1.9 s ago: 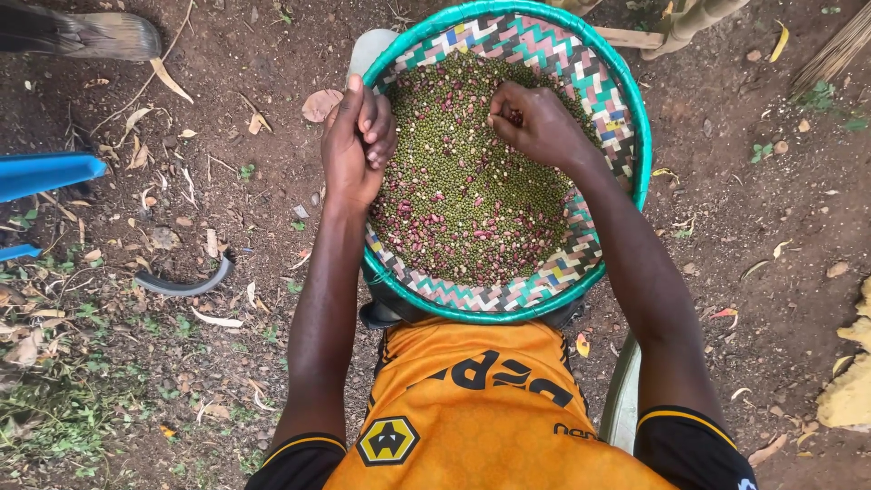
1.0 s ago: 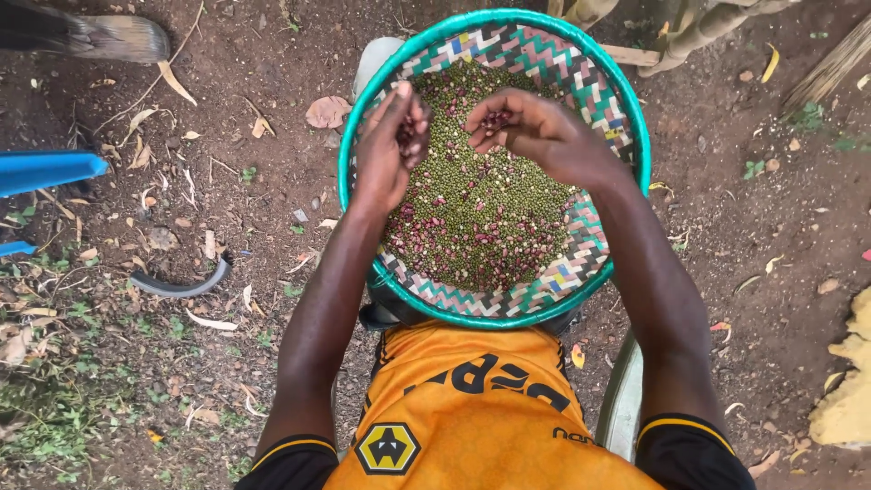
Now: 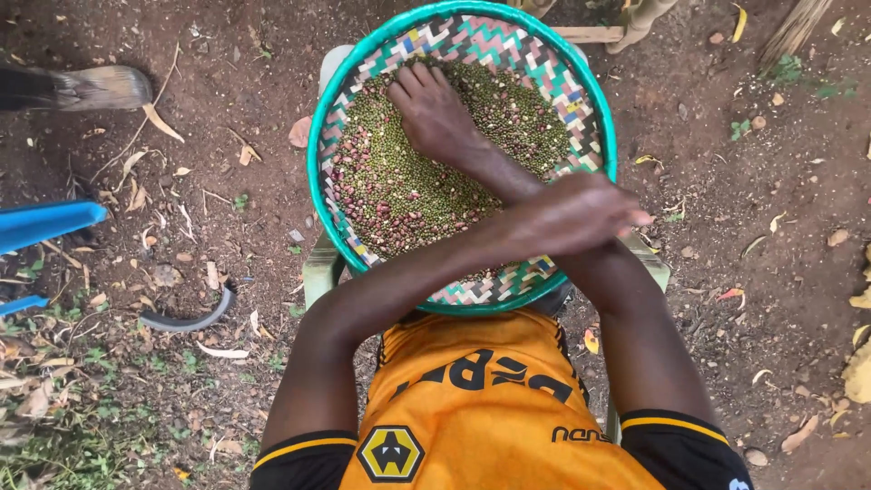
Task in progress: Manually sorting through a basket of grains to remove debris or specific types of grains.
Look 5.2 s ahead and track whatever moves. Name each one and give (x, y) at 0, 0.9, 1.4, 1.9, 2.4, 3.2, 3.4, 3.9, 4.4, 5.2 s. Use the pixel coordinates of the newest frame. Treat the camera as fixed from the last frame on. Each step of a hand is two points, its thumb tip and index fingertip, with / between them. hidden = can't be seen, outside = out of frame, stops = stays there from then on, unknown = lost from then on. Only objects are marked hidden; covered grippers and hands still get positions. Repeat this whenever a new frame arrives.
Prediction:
left hand: (642, 217)/(612, 239) (581, 211)/(602, 225) (266, 90)/(308, 93) (227, 98)/(262, 101) (225, 97)/(256, 102) (212, 103)/(239, 106) (232, 102)/(261, 107) (234, 101)/(263, 105) (277, 86)/(314, 100) (324, 84)/(354, 102)
right hand: (413, 102)/(394, 100) (424, 158)/(407, 140) (402, 167)/(378, 133) (433, 220)/(421, 231) (475, 146)/(463, 144) (512, 124)/(497, 117) (515, 146)/(508, 136) (505, 165)/(504, 155) (500, 157)/(493, 146) (497, 185)/(492, 169)

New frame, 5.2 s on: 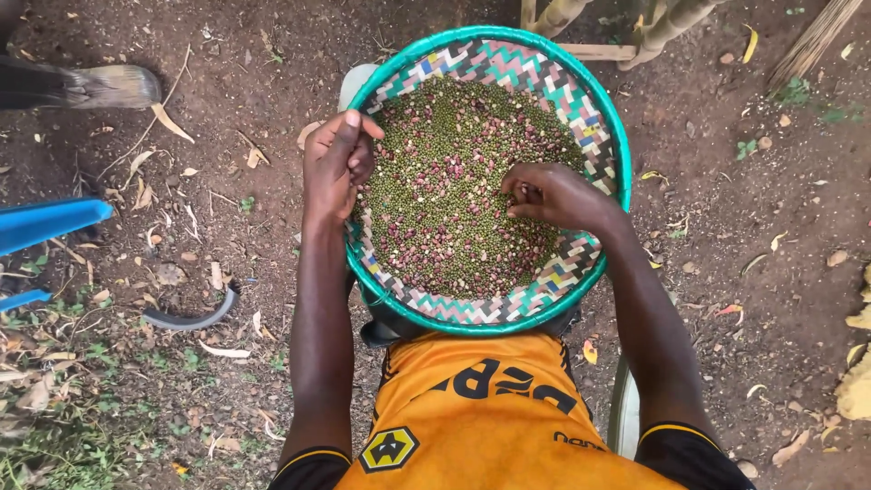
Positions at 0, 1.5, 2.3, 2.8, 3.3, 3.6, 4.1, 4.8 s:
right hand: (515, 212)/(511, 196) (529, 185)/(525, 180) (510, 191)/(505, 181) (508, 189)/(509, 180) (514, 211)/(515, 204) (516, 209)/(512, 196) (507, 199)/(509, 203) (491, 215)/(482, 200)

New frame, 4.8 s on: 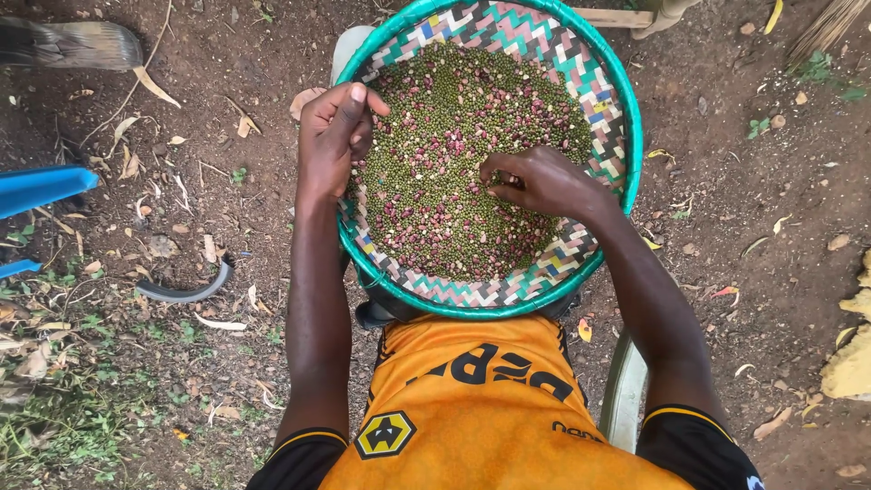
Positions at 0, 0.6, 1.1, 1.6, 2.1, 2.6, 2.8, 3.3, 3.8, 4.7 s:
right hand: (492, 195)/(483, 179) (498, 176)/(497, 171) (491, 174)/(478, 160) (489, 173)/(482, 171) (483, 177)/(476, 172) (496, 140)/(512, 146) (491, 159)/(488, 156) (493, 148)/(478, 145) (490, 174)/(483, 164) (705, 61)/(695, 64)

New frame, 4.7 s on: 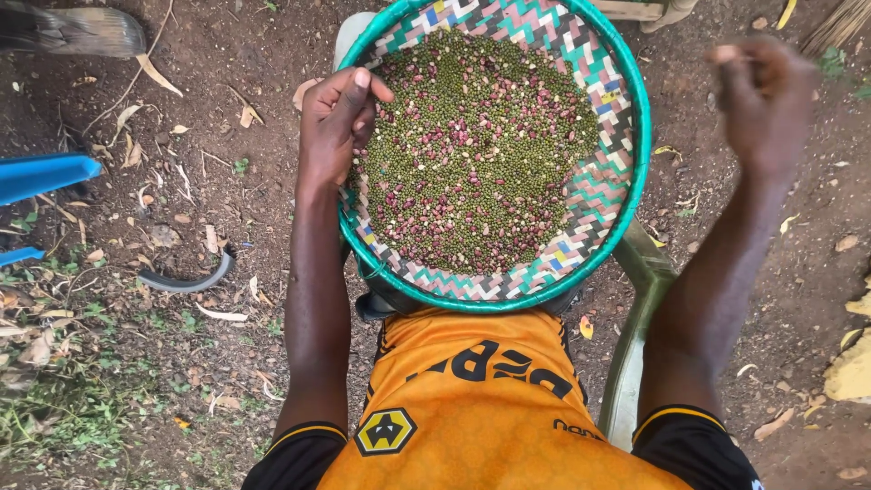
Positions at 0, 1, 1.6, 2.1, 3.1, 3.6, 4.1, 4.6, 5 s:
left hand: (360, 74)/(387, 93) (356, 74)/(383, 95) (354, 87)/(394, 128) (507, 169)/(503, 200) (488, 163)/(502, 149) (458, 116)/(472, 110) (401, 80)/(414, 72) (372, 68)/(388, 64) (375, 81)/(388, 77)
right hand: (716, 49)/(705, 52) (575, 124)/(575, 111) (525, 147)/(515, 156) (483, 168)/(473, 196) (552, 115)/(530, 131) unknown

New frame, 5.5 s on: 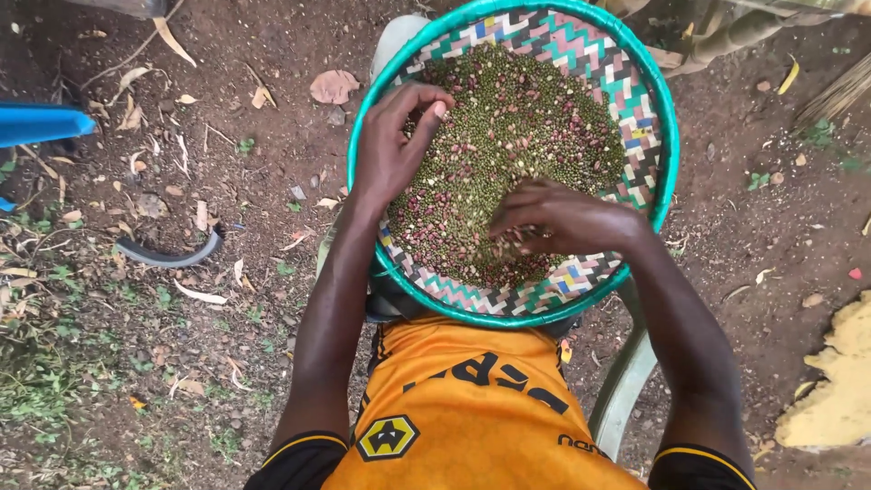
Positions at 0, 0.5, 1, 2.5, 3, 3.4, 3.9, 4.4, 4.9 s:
left hand: (437, 107)/(446, 102) (474, 151)/(474, 137) (445, 65)/(446, 55) (468, 113)/(462, 125) stops
right hand: (517, 243)/(489, 229) (540, 165)/(529, 136) (557, 138)/(550, 132) (572, 137)/(556, 129) (549, 160)/(549, 148) (577, 135)/(568, 135) (550, 154)/(558, 150) (531, 186)/(526, 174) (566, 160)/(566, 163)

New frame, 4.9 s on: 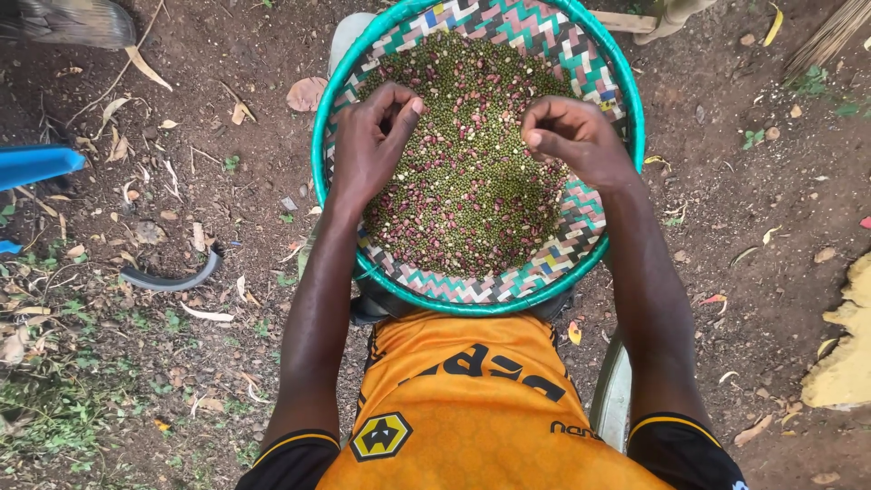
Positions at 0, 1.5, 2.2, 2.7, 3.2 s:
right hand: (527, 136)/(528, 140) (509, 167)/(507, 157) (486, 158)/(481, 152) (479, 170)/(470, 147) (479, 169)/(479, 155)

